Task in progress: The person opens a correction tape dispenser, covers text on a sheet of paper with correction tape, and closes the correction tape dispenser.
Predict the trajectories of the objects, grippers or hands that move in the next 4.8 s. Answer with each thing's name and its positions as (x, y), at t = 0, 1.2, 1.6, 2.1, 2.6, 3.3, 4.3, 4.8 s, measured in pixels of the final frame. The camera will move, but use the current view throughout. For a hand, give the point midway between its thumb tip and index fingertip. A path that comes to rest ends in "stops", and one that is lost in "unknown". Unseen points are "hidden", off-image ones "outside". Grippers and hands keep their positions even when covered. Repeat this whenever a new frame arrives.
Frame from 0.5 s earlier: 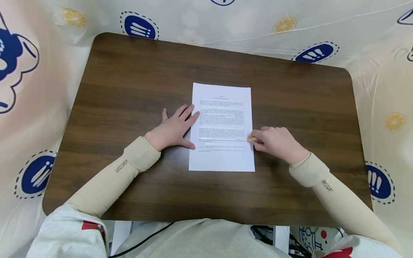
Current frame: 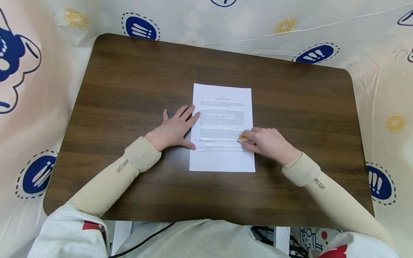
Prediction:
orange correction tape dispenser: (243, 139) (249, 139) (251, 140) (248, 135) (226, 135) (204, 139) (204, 140) (208, 140)
right hand: (239, 141) (245, 141) (248, 141) (245, 138) (222, 138) (200, 142) (202, 143) (205, 143)

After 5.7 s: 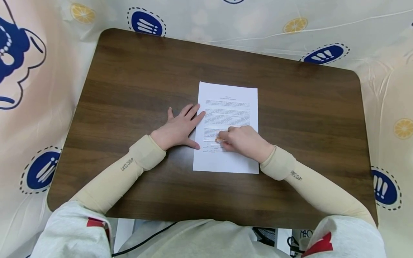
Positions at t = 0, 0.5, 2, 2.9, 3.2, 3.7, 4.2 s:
orange correction tape dispenser: (220, 140) (225, 140) (242, 142) (245, 142) (242, 140) stops
right hand: (215, 143) (221, 143) (237, 143) (242, 143) (238, 143) stops

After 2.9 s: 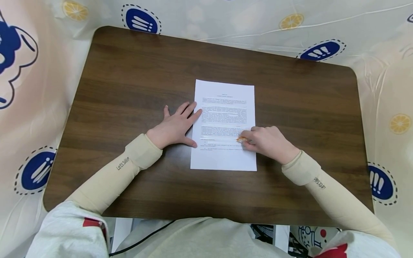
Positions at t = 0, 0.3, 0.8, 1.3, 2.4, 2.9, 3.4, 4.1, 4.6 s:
orange correction tape dispenser: (242, 140) (239, 138) (236, 139) (238, 139) (248, 139) (252, 140) (254, 140) (230, 137) (207, 139)
right hand: (238, 141) (235, 141) (232, 142) (234, 140) (245, 140) (249, 141) (249, 141) (225, 140) (204, 142)

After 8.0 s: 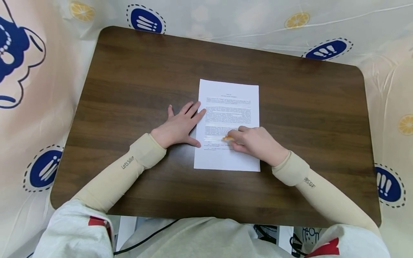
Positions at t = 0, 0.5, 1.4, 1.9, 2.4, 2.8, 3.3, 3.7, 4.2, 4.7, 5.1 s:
orange correction tape dispenser: (229, 138) (242, 137) (268, 137) (270, 138) (270, 137) (265, 138) (250, 135) (234, 133) (226, 132) stops
right hand: (225, 141) (236, 140) (260, 138) (263, 139) (262, 139) (257, 139) (242, 137) (227, 135) (220, 136) stops

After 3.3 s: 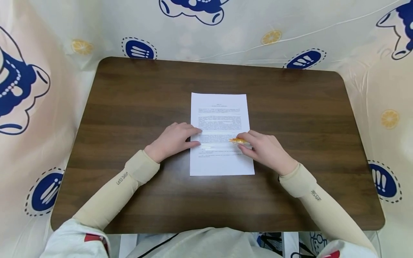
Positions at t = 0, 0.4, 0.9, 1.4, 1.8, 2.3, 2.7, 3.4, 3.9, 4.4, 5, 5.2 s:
orange correction tape dispenser: (240, 141) (225, 141) (217, 140) (218, 142) (218, 142) (218, 144) (219, 143) (220, 143) (220, 144) (221, 144) (231, 137) (254, 122)
left hand: (193, 138) (202, 141) (208, 145) (207, 146) (207, 147) (207, 148) (206, 148) (203, 147) (204, 147) (204, 145) (186, 137) (185, 136)
right hand: (233, 144) (218, 143) (211, 144) (210, 145) (211, 146) (212, 148) (212, 147) (214, 147) (214, 148) (217, 148) (230, 138) (251, 122)

